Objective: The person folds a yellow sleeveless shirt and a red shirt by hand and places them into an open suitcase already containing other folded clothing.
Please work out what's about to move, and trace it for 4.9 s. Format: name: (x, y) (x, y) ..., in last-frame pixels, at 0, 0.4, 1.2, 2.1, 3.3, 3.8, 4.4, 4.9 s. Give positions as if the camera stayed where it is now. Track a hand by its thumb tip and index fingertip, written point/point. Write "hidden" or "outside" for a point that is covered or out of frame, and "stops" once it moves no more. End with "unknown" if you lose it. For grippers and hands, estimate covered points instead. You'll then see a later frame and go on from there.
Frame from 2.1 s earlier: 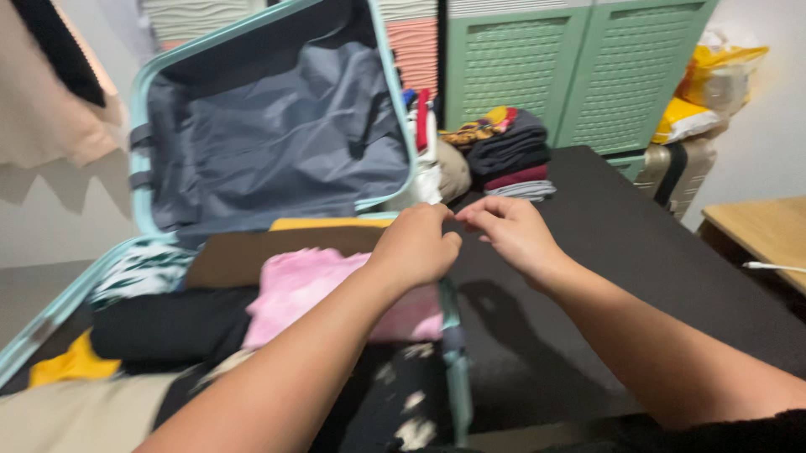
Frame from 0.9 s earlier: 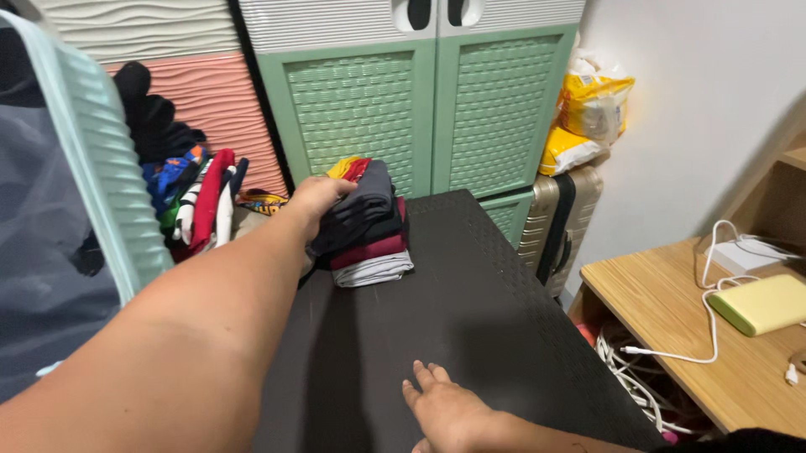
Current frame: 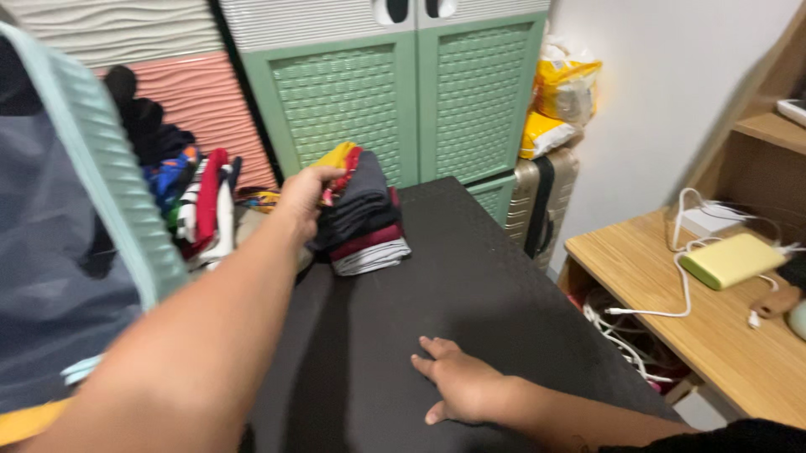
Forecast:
yellow sleeveless shirt with maroon trim: (332, 160) (335, 227) outside outside (436, 392) (435, 353) (456, 353) (443, 353)
left hand: (344, 167)/(343, 172) (335, 165)/(354, 111) (306, 402)/(306, 307) (127, 313)/(199, 281) (166, 364)/(199, 350) (324, 399)/(306, 357) (357, 370)/(340, 368) (265, 374)/(262, 360)
right hand: (432, 426)/(415, 357) (413, 268)/(419, 242) outside (525, 326)/(506, 332) (571, 262)/(567, 267) (502, 386)/(495, 352) (491, 412)/(497, 369) (596, 211)/(555, 224)

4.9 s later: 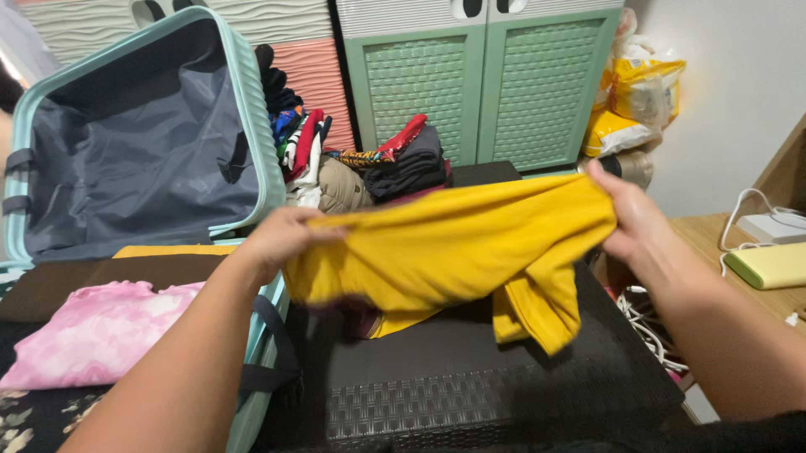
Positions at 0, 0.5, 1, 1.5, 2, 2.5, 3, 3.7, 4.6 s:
yellow sleeveless shirt with maroon trim: (453, 249) (457, 292) (450, 309) (442, 220) (467, 264) (476, 279) (479, 296) stops
left hand: (340, 235)/(339, 234) (307, 237)/(320, 245) (334, 231)/(335, 242) (310, 257)/(316, 245) (367, 329)/(349, 331) (343, 368)/(334, 348) (402, 332)/(385, 330) (410, 343)/(375, 309) (470, 338)/(430, 303)
right hand: (581, 165)/(554, 178) (585, 280)/(541, 270) (536, 226)/(515, 250) (576, 239)/(574, 222) (622, 296)/(621, 292) (666, 320)/(691, 303) (597, 333)/(599, 309) (545, 338)/(549, 297) (565, 328)/(563, 292)

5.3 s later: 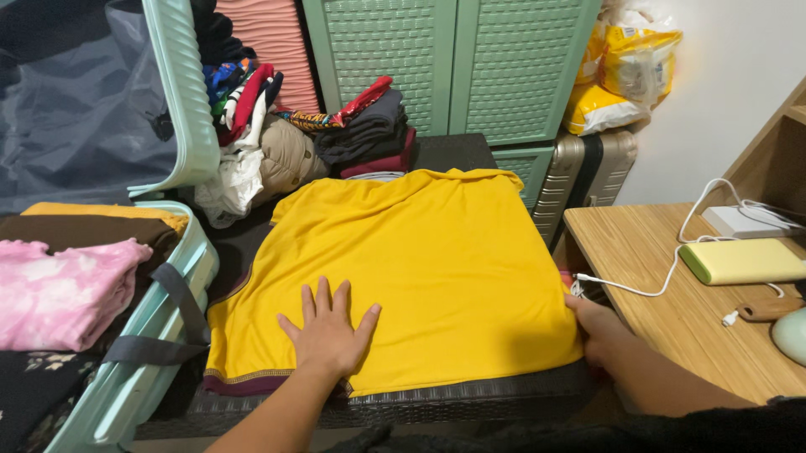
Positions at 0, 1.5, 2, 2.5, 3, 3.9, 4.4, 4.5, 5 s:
left hand: (375, 310)/(341, 284) (318, 321)/(287, 294) (336, 302)/(303, 280) (339, 295)/(322, 289) (285, 234)/(287, 235) (355, 251)/(337, 228) (323, 256)/(290, 241) (329, 244)/(296, 236) (341, 211)/(325, 197)
right hand: (558, 289)/(543, 301) (508, 301)/(521, 264) (493, 300)/(494, 266) (480, 288)/(497, 267) (428, 304)/(438, 270) (393, 294)/(398, 266) (479, 253)/(484, 230) (480, 240)/(486, 230) (469, 212)/(468, 198)

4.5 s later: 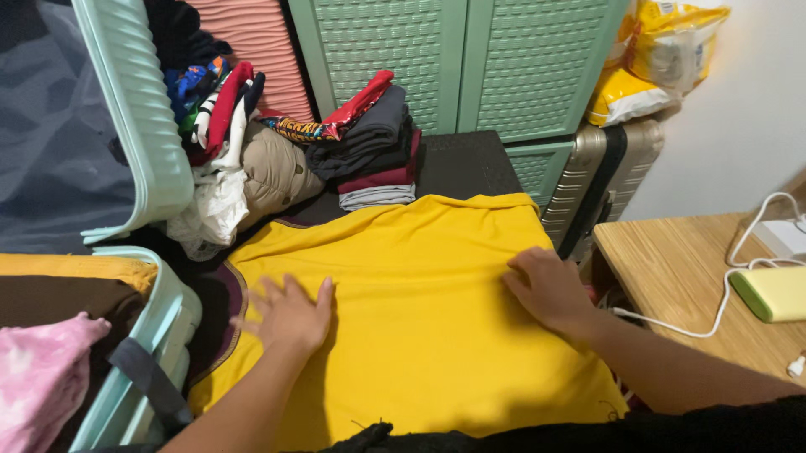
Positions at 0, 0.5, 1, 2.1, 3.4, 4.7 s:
yellow sleeveless shirt with maroon trim: (413, 315) (423, 302) (423, 296) (413, 330) stops
left hand: (328, 285)/(290, 272) (342, 238)/(323, 220) (330, 224)/(318, 210) (368, 298)/(329, 280) (381, 376)/(348, 338) (406, 425)/(381, 367)
right hand: (510, 280)/(515, 265) (492, 236)/(489, 218) (500, 205)/(500, 195) (480, 291)/(479, 256) (480, 333)/(474, 308) (441, 441)/(443, 390)

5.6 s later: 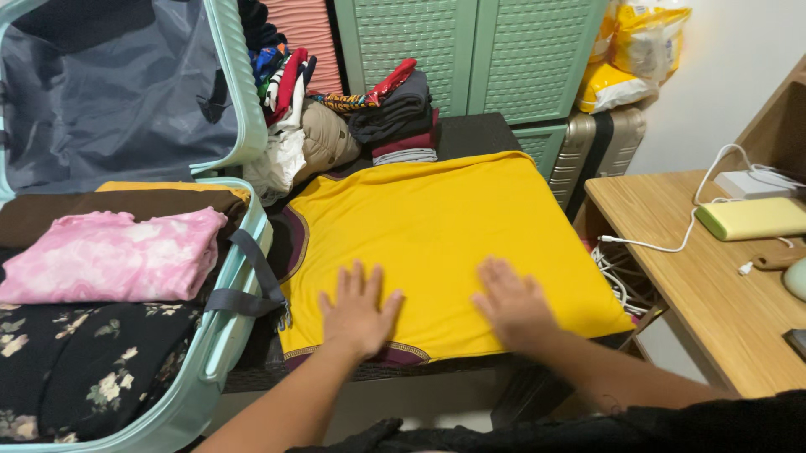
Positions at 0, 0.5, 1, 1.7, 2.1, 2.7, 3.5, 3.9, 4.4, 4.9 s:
yellow sleeveless shirt with maroon trim: (435, 255) (435, 255) (435, 255) (435, 255) (435, 255) (435, 255) (432, 248) (437, 254) (430, 238) (432, 238)
left hand: (398, 296)/(374, 267) (367, 310)/(338, 277) (433, 321)/(411, 280) (468, 294)/(446, 264) (409, 311)/(380, 275) (336, 379)/(339, 343) (315, 323)/(321, 324) (292, 322)/(310, 328) (296, 272)/(305, 266) (337, 271)/(329, 252)
right hand: (485, 311)/(481, 283) (557, 317)/(545, 291) (486, 323)/(479, 294) (486, 304)/(486, 270) (534, 299)/(535, 259) (567, 349)/(539, 295) (610, 316)/(580, 299) (644, 308)/(629, 306) (613, 243)/(604, 247) (576, 237)/(560, 223)

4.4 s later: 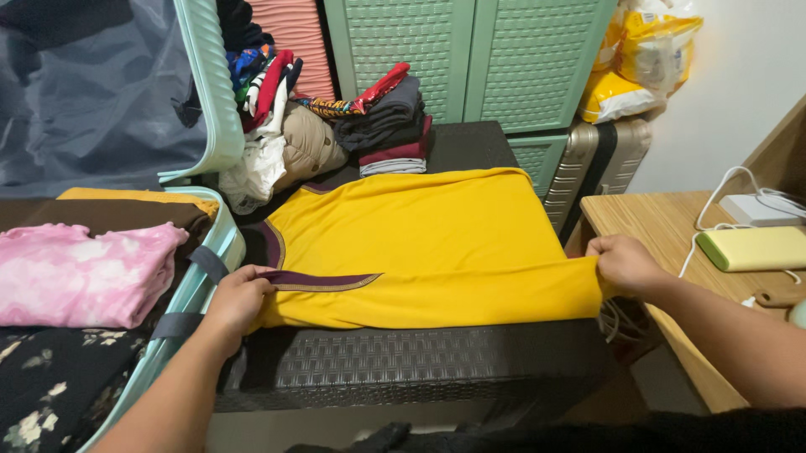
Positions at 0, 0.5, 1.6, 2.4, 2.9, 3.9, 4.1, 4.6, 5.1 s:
left hand: (268, 287)/(279, 280) (311, 287)/(304, 267) (314, 326)/(290, 295) (280, 281)/(270, 267) (294, 269)/(283, 249) (344, 325)/(317, 284) (329, 308)/(304, 290) (335, 292)/(315, 275) (428, 295)/(398, 263)
right hand: (604, 267)/(594, 271) (565, 259)/(548, 244) (501, 292)/(518, 253) (511, 284)/(521, 258) (520, 258)/(523, 254) (489, 301)/(492, 260) (499, 298)/(502, 259) (519, 287)/(532, 255) (515, 285)/(535, 251)

